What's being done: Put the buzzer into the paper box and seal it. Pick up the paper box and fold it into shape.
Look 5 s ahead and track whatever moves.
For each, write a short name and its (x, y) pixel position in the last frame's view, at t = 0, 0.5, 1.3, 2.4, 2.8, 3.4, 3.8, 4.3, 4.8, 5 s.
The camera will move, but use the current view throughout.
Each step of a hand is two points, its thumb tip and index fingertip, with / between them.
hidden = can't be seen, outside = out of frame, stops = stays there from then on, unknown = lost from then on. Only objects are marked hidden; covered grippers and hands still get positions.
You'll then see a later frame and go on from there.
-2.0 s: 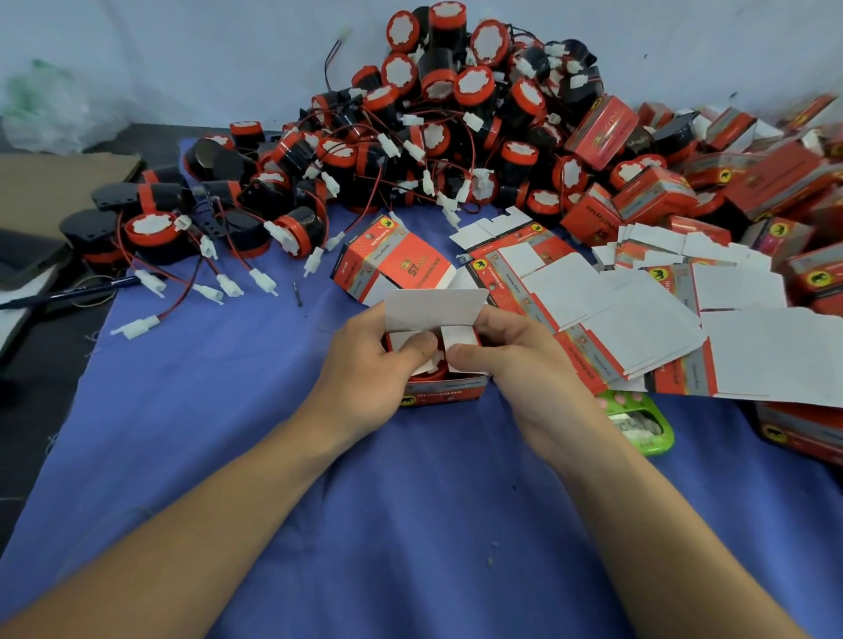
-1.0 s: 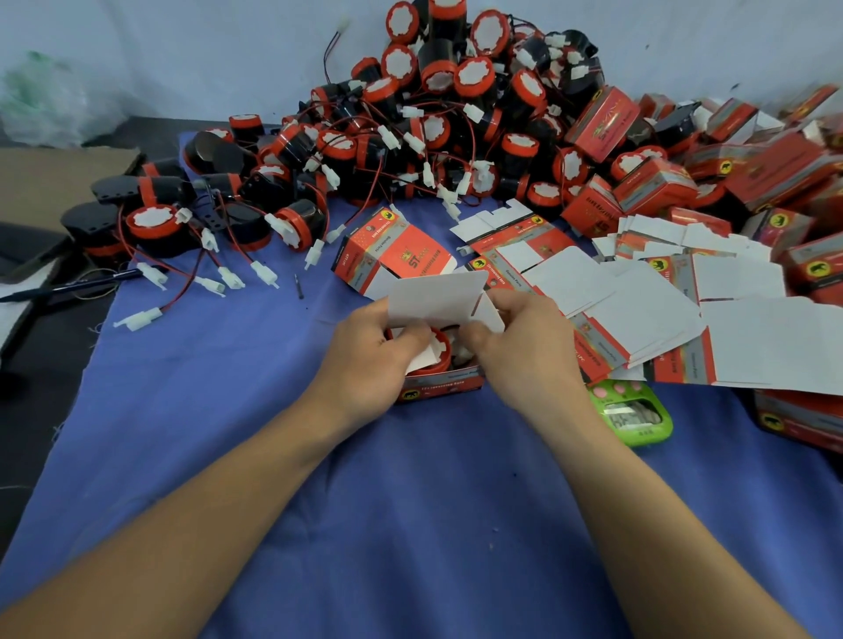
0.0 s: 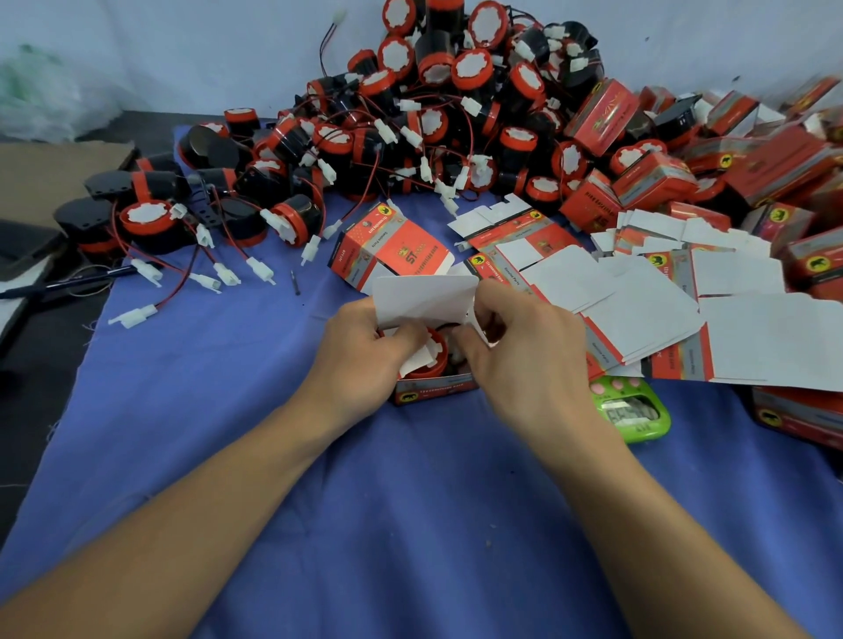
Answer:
red paper box: (432, 356) (427, 355) (436, 364) (435, 376) (436, 377) (429, 373) (517, 280) hidden hidden hidden
red and white paper box: (543, 278) (543, 278) (543, 278) (543, 278) (543, 278) (543, 278) (543, 278) (531, 283) (506, 297) (455, 312)
left hand: (416, 322)/(440, 307) (426, 323)/(436, 293) (430, 330)/(441, 309) (438, 373)/(442, 335) (430, 366)/(442, 343) (437, 372)/(452, 318) (385, 293)/(417, 296) (399, 346)/(433, 327) (403, 341)/(429, 296) (433, 325)/(432, 281)
right hand: (460, 328)/(488, 332) (464, 335)/(486, 343) (456, 343)/(466, 330) (456, 371)/(440, 334) (462, 358)/(450, 356) (447, 380)/(469, 367) (535, 290)/(573, 292) (462, 326)/(510, 267) (510, 321)/(495, 318) (516, 283)/(489, 301)

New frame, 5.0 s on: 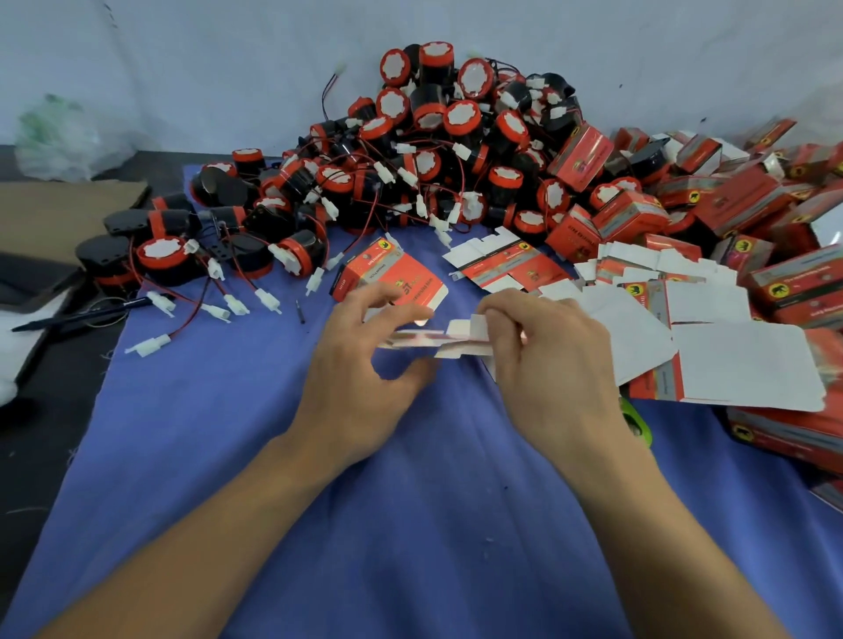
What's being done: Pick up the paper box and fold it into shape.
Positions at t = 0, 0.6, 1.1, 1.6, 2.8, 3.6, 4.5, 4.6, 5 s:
red and white paper box: (450, 339) (437, 332) (415, 337) (407, 327) (436, 331) (425, 374) (432, 348) (430, 351) (426, 359)
left hand: (431, 351)/(430, 311) (394, 299)/(413, 321) (365, 287)/(392, 298) (376, 277)/(397, 296) (423, 323)/(413, 281) (369, 312)/(394, 291) (357, 318)/(396, 316) (358, 319)/(398, 313) (356, 316)/(401, 338)
right hand: (505, 312)/(482, 328) (476, 346)/(456, 332) (480, 337)/(462, 330) (421, 368)/(391, 376) (446, 333)/(479, 354) (439, 439)/(426, 304) (446, 361)/(432, 310) (430, 375)/(414, 314) (464, 369)/(500, 349)

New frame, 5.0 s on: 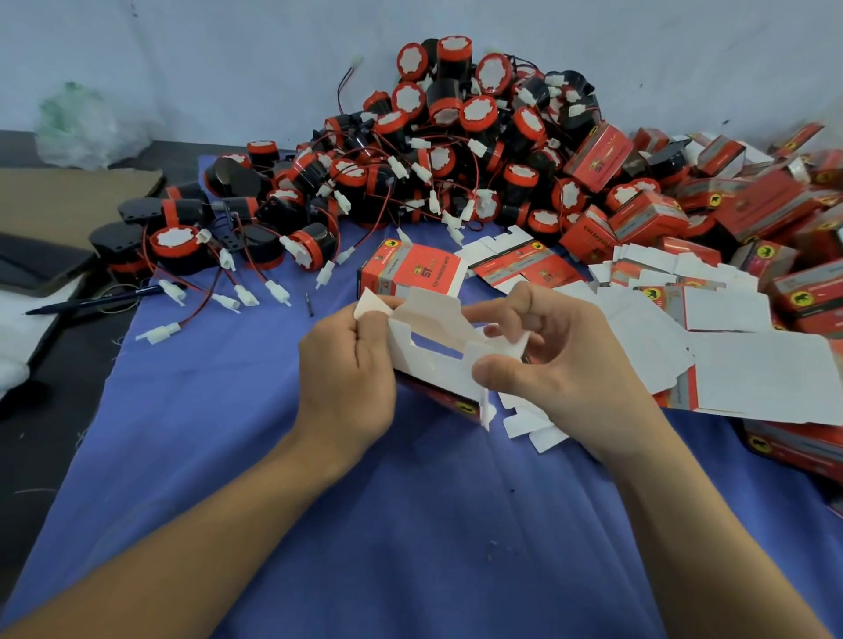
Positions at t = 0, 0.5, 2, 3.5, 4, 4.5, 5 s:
red and white paper box: (435, 356) (453, 343) (456, 367) (460, 388) (406, 349) (362, 323) (359, 325)
left hand: (365, 310)/(409, 334) (423, 313)/(438, 315) (430, 349)/(468, 316) (390, 304)/(425, 312) (397, 333)/(401, 296) (306, 321)/(335, 269) (320, 316)/(347, 293)
right hand: (474, 368)/(511, 348) (483, 319)/(487, 317) (475, 346)/(460, 329) (462, 362)/(441, 350) (437, 416)/(403, 372) (392, 231)/(381, 203) (324, 256)/(312, 235)

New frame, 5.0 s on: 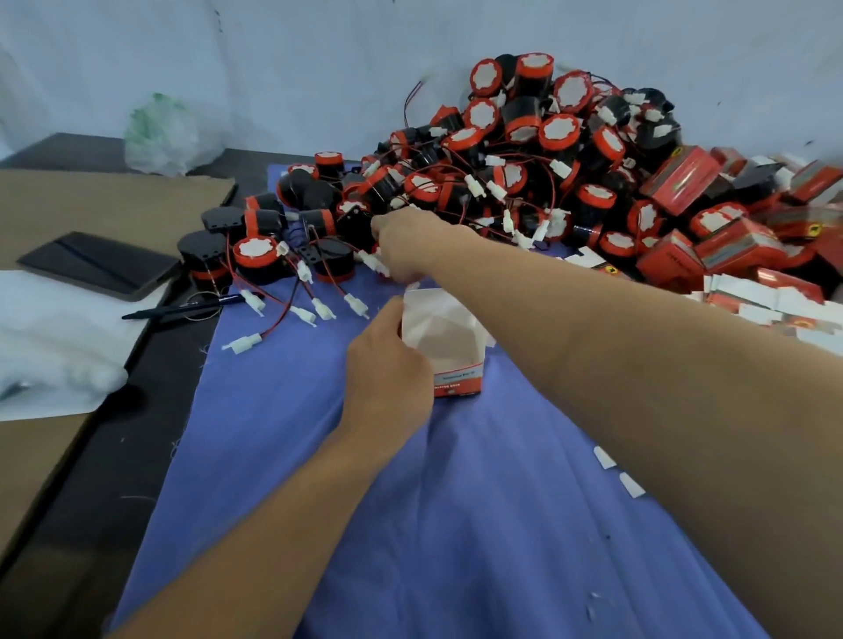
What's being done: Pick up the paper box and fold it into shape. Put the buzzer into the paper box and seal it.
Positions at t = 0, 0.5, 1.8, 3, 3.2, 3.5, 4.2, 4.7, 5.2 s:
red and white paper box: (445, 349) (459, 357) (465, 354) (499, 380) (494, 377) (492, 373) (492, 377) (500, 379) (500, 383)
red and black buzzer with wire: (393, 257) (395, 280) (526, 424) (491, 381) (483, 381) (482, 378) (486, 380) stops
left hand: (407, 337)/(434, 316) (409, 342)/(441, 311) (430, 355)/(447, 312) (497, 364)/(508, 335) (500, 370)/(494, 324) (498, 372)/(477, 323) (503, 376)/(499, 340) (509, 376)/(503, 344) (509, 382)/(509, 341)
right hand: (399, 272)/(386, 250) (409, 286)/(372, 242) (533, 450)/(538, 422) (533, 391)/(510, 371) (523, 397)/(506, 390) (598, 368)/(589, 352) (532, 398)/(511, 402) (529, 373)/(532, 385) (533, 377)/(505, 390)

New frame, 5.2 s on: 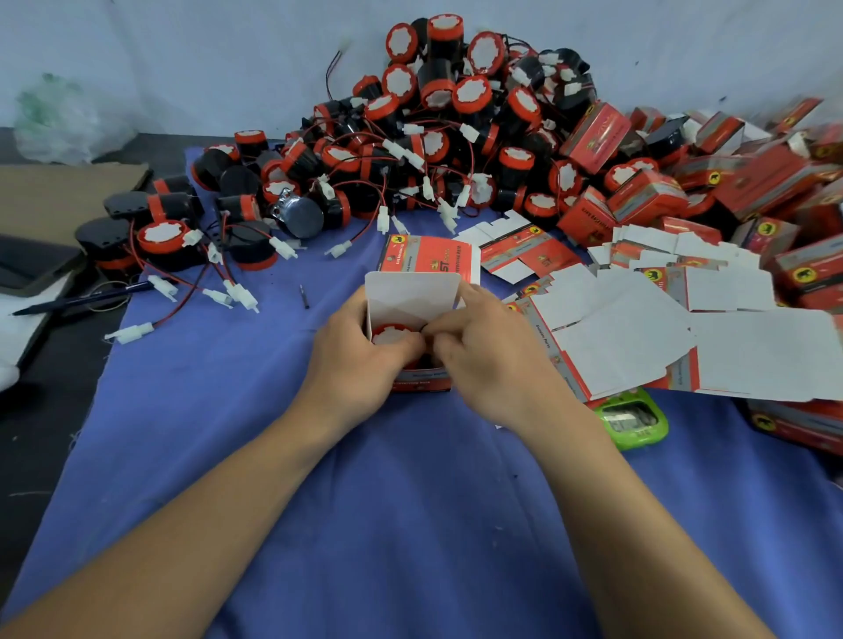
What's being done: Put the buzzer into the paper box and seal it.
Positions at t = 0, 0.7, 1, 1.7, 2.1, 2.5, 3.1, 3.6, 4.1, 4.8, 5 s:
red and white paper box: (412, 343) (420, 348) (420, 349) (418, 349) (420, 348) (421, 341) (412, 346) (429, 359) (428, 367) stops
red and black buzzer with wire: (396, 340) (408, 350) (412, 359) (412, 365) hidden hidden hidden (425, 361) hidden hidden hidden
left hand: (419, 340)/(419, 301) (407, 305)/(434, 298) (412, 340)/(428, 301) (427, 334)/(433, 300) (411, 333)/(370, 309) (443, 358)/(427, 358) (412, 339)/(414, 338) (408, 331)/(372, 290) (414, 365)/(433, 337) (418, 371)/(432, 338) (423, 349)/(430, 334)
right hand: (445, 334)/(420, 349) (459, 318)/(443, 310) (435, 324)/(438, 302) (421, 331)/(420, 310) (436, 330)/(418, 315) (449, 324)/(427, 330) (428, 332)/(412, 338) (458, 340)/(433, 312) (454, 371)/(421, 330) (439, 361)/(416, 335) (453, 344)/(422, 328)

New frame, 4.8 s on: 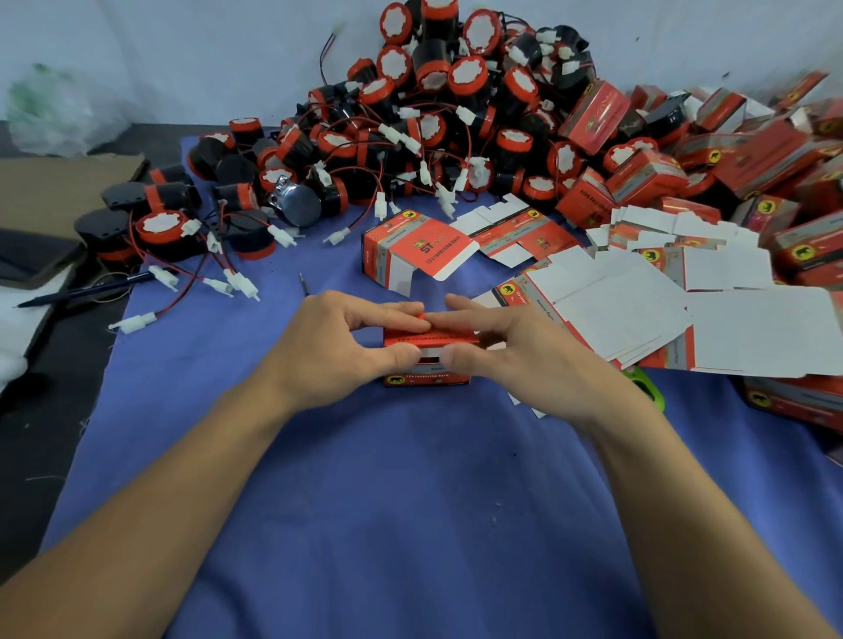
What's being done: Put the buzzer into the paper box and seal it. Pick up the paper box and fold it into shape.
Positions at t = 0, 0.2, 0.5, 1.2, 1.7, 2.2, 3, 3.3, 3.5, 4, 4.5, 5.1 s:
red and white paper box: (427, 353) (429, 354) (432, 351) (432, 345) (422, 340) (425, 344) (712, 132) hidden hidden hidden hidden hidden
flat red and white paper box: (587, 314) (587, 314) (587, 314) (587, 314) (587, 314) (587, 314) (587, 314) (587, 314) (556, 310) (472, 341) (446, 350) (453, 283)
left hand: (418, 354)/(430, 322) (422, 333)/(429, 318) (418, 349)/(429, 328) (433, 342)/(434, 324) (453, 358)/(442, 305) (425, 332)/(441, 311) (414, 306)/(434, 301) (424, 346)/(449, 323) (411, 355)/(450, 330) (431, 354)/(438, 312) (390, 386)/(437, 333) (408, 271)/(412, 289)
right hand: (438, 344)/(415, 319) (451, 327)/(421, 312) (442, 340)/(436, 280) (467, 347)/(448, 325) (456, 343)/(453, 348) (459, 336)/(448, 331) (699, 183)/(665, 190) (550, 280)/(584, 238) (485, 338)/(536, 298) (416, 422)/(424, 293) (430, 399)/(425, 338) (491, 305)/(509, 246)

